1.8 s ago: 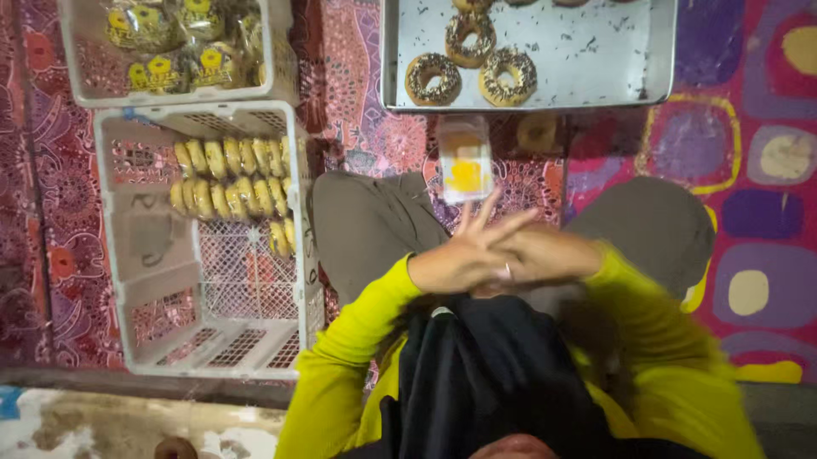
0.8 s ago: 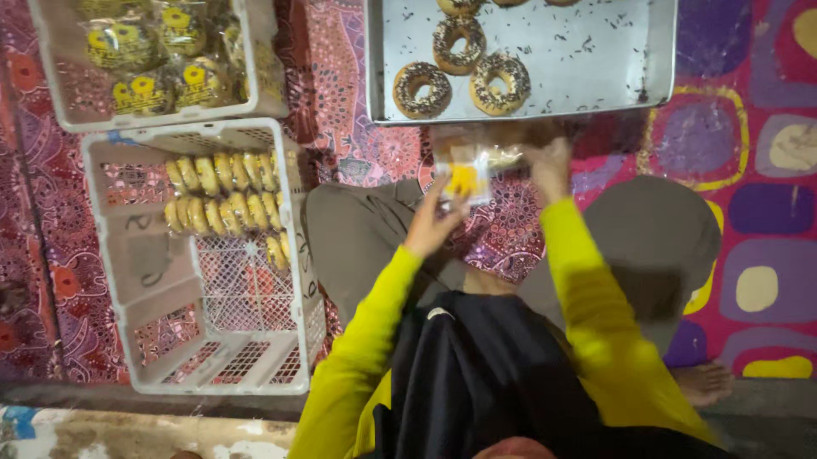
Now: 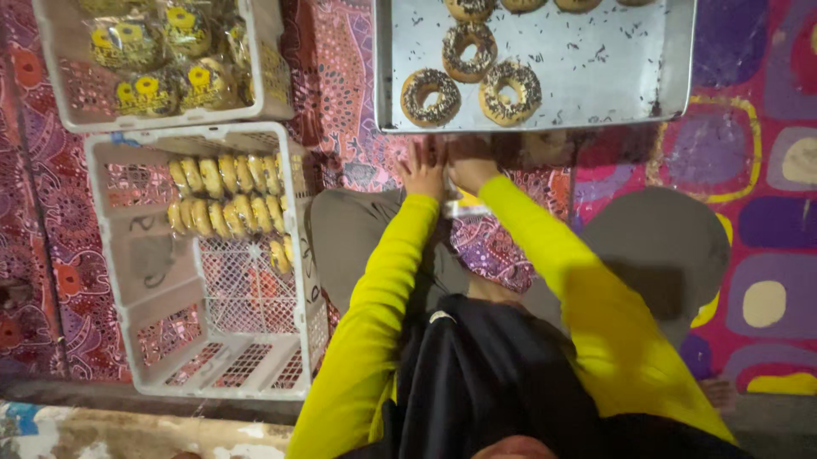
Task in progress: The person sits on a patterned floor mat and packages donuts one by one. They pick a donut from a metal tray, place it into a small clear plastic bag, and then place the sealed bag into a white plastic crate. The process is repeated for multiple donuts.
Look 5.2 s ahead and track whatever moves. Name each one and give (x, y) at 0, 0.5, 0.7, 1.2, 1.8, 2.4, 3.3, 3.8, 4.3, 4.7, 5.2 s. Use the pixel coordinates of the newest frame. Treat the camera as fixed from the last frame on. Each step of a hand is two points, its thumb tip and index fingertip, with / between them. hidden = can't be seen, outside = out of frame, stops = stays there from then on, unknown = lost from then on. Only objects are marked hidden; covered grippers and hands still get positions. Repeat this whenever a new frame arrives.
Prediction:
donut in clear bag: hidden hidden hidden hidden (558, 156) (558, 156) (558, 156) (370, 227) (231, 280) (242, 273) (256, 264)
donut in clear bag: hidden hidden hidden hidden hidden hidden hidden hidden (246, 278) (256, 271) (269, 260)
chocolate sprinkle donut: (468, 52) (468, 52) (468, 52) (463, 194) (477, 230) (511, 343) (490, 193) (507, 206) (220, 279) (230, 272) (241, 264)
clear bag with yellow logo: (465, 194) (436, 183) (390, 178) (432, 175) (474, 220) (510, 332) (486, 192) (506, 205) (224, 277) hidden hidden
left hand: (460, 200)/(445, 144) (402, 164)/(427, 156) (360, 161)/(383, 142) (403, 171)/(420, 150) (487, 224)/(439, 182) (514, 318)/(524, 317) (463, 210)/(457, 196) (511, 223)/(485, 183) (261, 279)/(208, 267) (283, 225)/(230, 230) (464, 180)/(436, 141)
right hand: (453, 174)/(458, 169) (451, 215)/(442, 179) (473, 88)/(497, 9) (467, 229)/(542, 139) (483, 211)/(474, 201) (527, 314)/(505, 281) (497, 196)/(503, 184) (527, 215)/(522, 181) (474, 269)/(458, 244) (516, 218)/(512, 205) (478, 216)/(497, 169)

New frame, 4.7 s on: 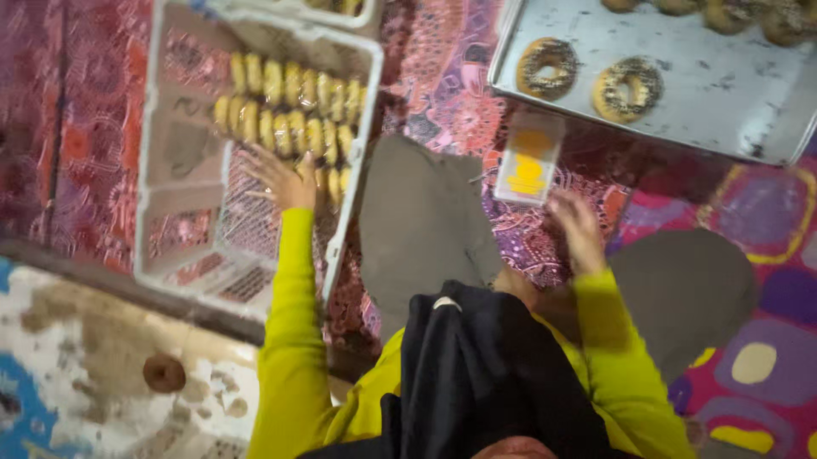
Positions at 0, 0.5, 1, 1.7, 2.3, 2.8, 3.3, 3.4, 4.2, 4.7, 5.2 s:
donut in clear bag: (276, 194) (292, 189) stops
chocolate sprinkle donut: (546, 68) (546, 68) (546, 68) (581, 84) (568, 189) (564, 225) (558, 292) (557, 305) (438, 213) (604, 154) (604, 154)
clear bag with yellow logo: hidden hidden (507, 174) (466, 122) (554, 165) (564, 215) (554, 284) (552, 297) (435, 213) (604, 154) (604, 154)
clear bag with yellow logo: hidden hidden hidden hidden hidden hidden hidden hidden hidden (510, 175) (505, 157)
left hand: (316, 153)/(261, 142) (504, 157)/(489, 110) (493, 163)/(479, 108) (432, 97)/(465, 80) (538, 153)/(549, 133) (562, 197)/(563, 167) (553, 313)/(573, 310) (542, 293)/(574, 285) (419, 217)/(414, 208) (497, 167)/(498, 118) (462, 130)/(486, 128)
right hand: (553, 206)/(551, 192) (509, 196)/(543, 154) (499, 145)/(498, 133) (568, 137)/(631, 18) (564, 207)/(678, 140) (590, 194)/(586, 176) (573, 269)/(575, 238) (527, 288)/(522, 275) (462, 206)/(466, 197) (505, 147)/(517, 144) (535, 192)/(539, 164)

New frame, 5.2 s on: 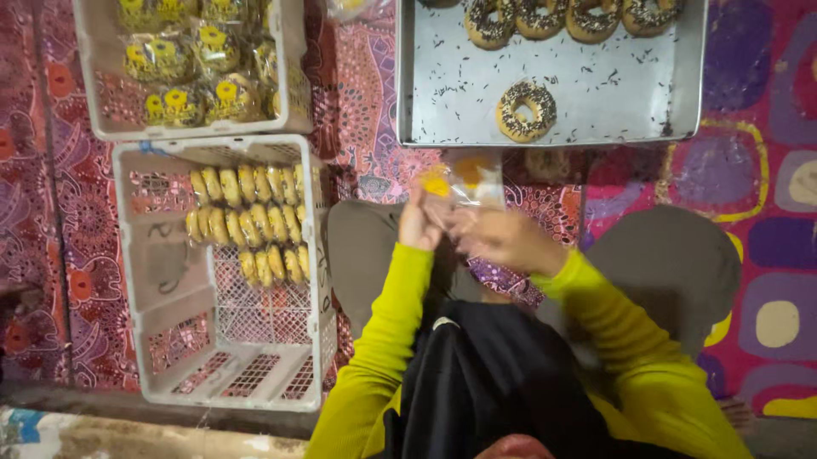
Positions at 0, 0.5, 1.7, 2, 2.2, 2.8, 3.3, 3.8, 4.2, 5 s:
chocolate sprinkle donut: (526, 112) (576, 104) (542, 304) (492, 361) (524, 338) (475, 320) (439, 266) (557, 172) stops
clear bag with yellow logo: (447, 198) (428, 189) (544, 318) (499, 373) (529, 347) (475, 322) (438, 267) (557, 172) stops
clear bag with yellow logo: hidden hidden hidden hidden hidden hidden hidden (471, 209) (474, 205) (481, 260)
left hand: (414, 178)/(436, 171) (397, 174)/(421, 153) (521, 256)/(533, 254) (495, 283)/(503, 275) (508, 290)/(512, 274) (444, 271)/(457, 267) (418, 287)/(416, 272) (460, 223)/(452, 184) (463, 223)/(461, 174) (460, 205)/(475, 205)
right hand: (476, 224)/(473, 199) (559, 133)/(637, 14) (551, 273)/(548, 252) (570, 280)/(571, 267) (536, 300)/(531, 283) (479, 274)/(468, 269) (459, 256)/(459, 243) (488, 209)/(489, 191) (480, 215)/(480, 203) (477, 251)/(478, 234)

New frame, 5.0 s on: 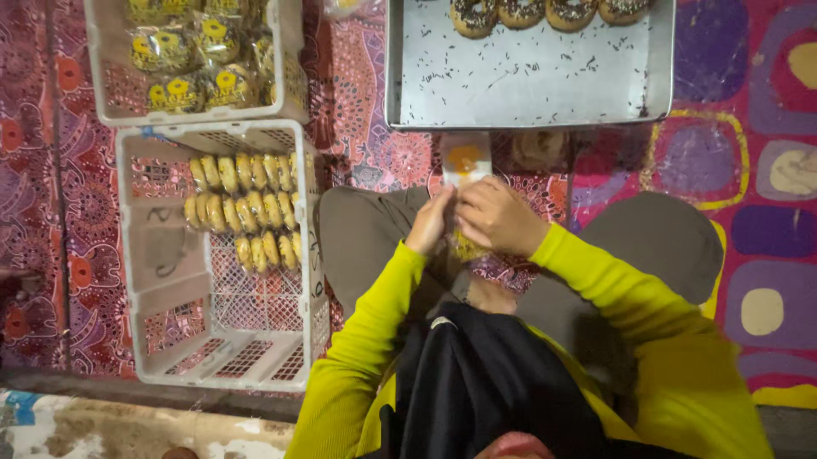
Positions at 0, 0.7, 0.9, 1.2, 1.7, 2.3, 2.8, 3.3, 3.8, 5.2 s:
chocolate sprinkle donut: (571, 10) (571, 10) (571, 10) (571, 10) (571, 10) (515, 189) (530, 199) (509, 202) (470, 189) (375, 246)
clear bag with yellow logo: (465, 238) (451, 242) (453, 239) (459, 224) (407, 171) (455, 154) (457, 169) (470, 176) (463, 181) (375, 249)
left hand: (445, 188)/(460, 189) (455, 186)/(465, 204) (450, 181)/(470, 195) (462, 184)/(484, 188) (389, 151)/(414, 135) (415, 136)/(443, 119) (454, 163)/(453, 144) (480, 176)/(465, 139) (467, 165)/(483, 154) (371, 266)/(365, 260)
right hand: (458, 225)/(458, 208) (462, 224)/(464, 210) (459, 228)/(463, 203) (460, 237)/(464, 215) (509, 129)/(524, 89) (504, 204)/(603, 122) (517, 211)/(608, 148) (508, 232)/(574, 148) (496, 211)/(518, 158) (409, 242)/(405, 237)

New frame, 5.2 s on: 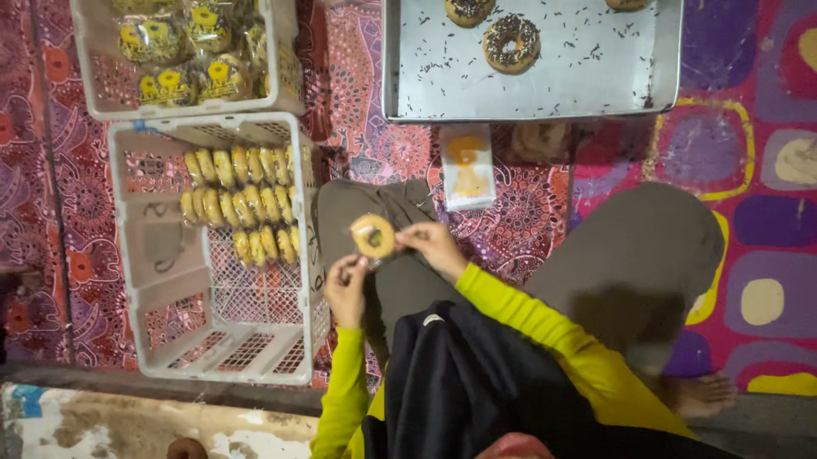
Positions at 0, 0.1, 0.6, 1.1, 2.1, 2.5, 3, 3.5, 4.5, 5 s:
chocolate sprinkle donut: hidden hidden hidden (271, 271) (224, 241) stops
chocolate sprinkle donut: (539, 138) (539, 138) (396, 202) (244, 272) (211, 242) stops
chocolate sprinkle donut: (371, 236) (401, 234) (525, 152) (234, 273) (198, 243) stops
clear bag with yellow logo: (371, 238) (401, 235) (524, 153) (238, 273) hidden hidden hidden hidden hidden hidden
left hand: (367, 255)/(362, 249) (392, 248)/(388, 240) (511, 162)/(482, 141) (282, 276)/(207, 262) (459, 190)/(450, 139) (451, 177)/(435, 171) (461, 179)/(436, 156) (442, 185)/(453, 158) (451, 188)/(438, 169) (450, 190)/(439, 177)
right hand: (406, 231)/(402, 226) (427, 229)/(424, 225) (542, 139)/(532, 141) (471, 226)/(456, 203) (476, 171)/(486, 161) (477, 181)/(498, 158) (475, 182)/(491, 163) (466, 186)/(467, 177) (463, 175)/(468, 171) (464, 179)/(464, 171)

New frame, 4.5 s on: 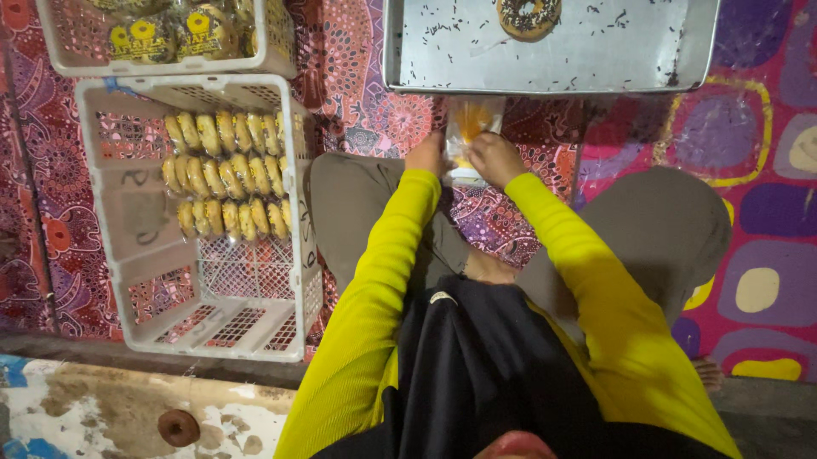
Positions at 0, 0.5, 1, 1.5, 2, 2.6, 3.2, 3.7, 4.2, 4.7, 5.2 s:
chocolate sprinkle donut: (529, 13) (529, 13) (529, 13) (529, 13) (529, 13) (529, 13) (529, 13) (529, 13) (529, 13) (529, 13) (487, 161)
clear bag with yellow logo: hidden hidden hidden hidden hidden hidden hidden hidden (475, 164) (388, 150) (464, 145)
stack of clear bags with yellow logos: (470, 140) (472, 138) (474, 138) (471, 146) (474, 166) (472, 165) (477, 146) (473, 147) (472, 158) (472, 158) hidden
left hand: (453, 164)/(440, 143) (452, 166)/(441, 151) (452, 173)/(440, 149) (460, 144)/(447, 135) (454, 186)/(459, 166) (453, 179)/(455, 167) (432, 110)/(417, 97) (467, 143)/(442, 116) (466, 164)/(448, 108) (368, 127)/(394, 115) (420, 128)/(445, 105)
right hand: (467, 153)/(472, 148) (467, 157)/(468, 147) (471, 147)/(468, 142) (478, 136)/(480, 134) (468, 137)/(476, 137) (466, 137)/(481, 144) (494, 144)/(497, 139) (485, 137)/(502, 136) (468, 145)/(479, 136) (509, 76)/(535, 17) (502, 197)/(596, 102)

